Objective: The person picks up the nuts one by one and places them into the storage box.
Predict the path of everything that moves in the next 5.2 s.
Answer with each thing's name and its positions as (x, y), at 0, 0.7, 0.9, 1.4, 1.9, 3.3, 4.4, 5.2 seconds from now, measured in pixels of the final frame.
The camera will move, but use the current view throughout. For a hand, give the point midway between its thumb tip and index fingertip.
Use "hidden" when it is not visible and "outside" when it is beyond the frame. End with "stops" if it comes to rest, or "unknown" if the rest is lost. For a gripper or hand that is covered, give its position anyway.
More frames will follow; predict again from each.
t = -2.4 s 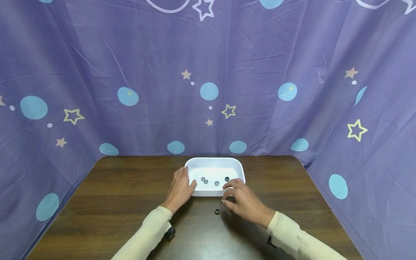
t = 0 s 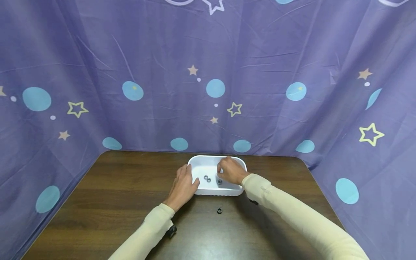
right hand: (214, 172) (214, 173) (214, 175) (214, 177) (213, 176) (220, 174) (231, 176) (234, 180)

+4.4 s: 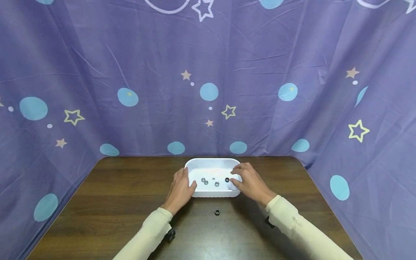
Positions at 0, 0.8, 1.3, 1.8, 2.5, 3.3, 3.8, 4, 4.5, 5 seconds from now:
left hand: (186, 174) (185, 174) (186, 174) (186, 174) (182, 178) (186, 185) (191, 189) (193, 191) (202, 198) (207, 203)
right hand: (226, 177) (230, 181) (233, 180) (237, 178) stops

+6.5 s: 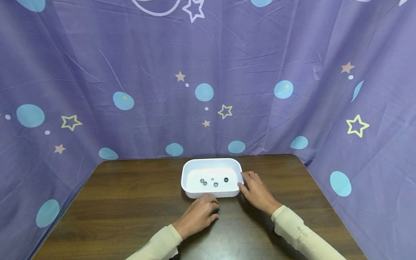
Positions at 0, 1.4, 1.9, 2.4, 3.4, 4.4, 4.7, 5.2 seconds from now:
black hex nut: (216, 212) (216, 212) (216, 213) (217, 210) (217, 201) (214, 189) (214, 186) (213, 181)
left hand: (214, 213) (212, 214) (213, 214) (213, 210) (212, 202) (210, 190) (209, 186) (207, 182)

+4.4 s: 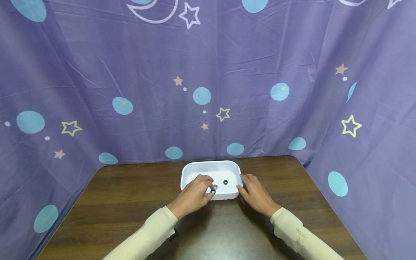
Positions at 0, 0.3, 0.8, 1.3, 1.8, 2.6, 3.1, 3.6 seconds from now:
black hex nut: (213, 191) (213, 188) (212, 183) (212, 180) (210, 177) (207, 176) (208, 178) (209, 179)
left hand: (209, 192) (208, 188) (206, 184) (206, 180) (204, 179) stops

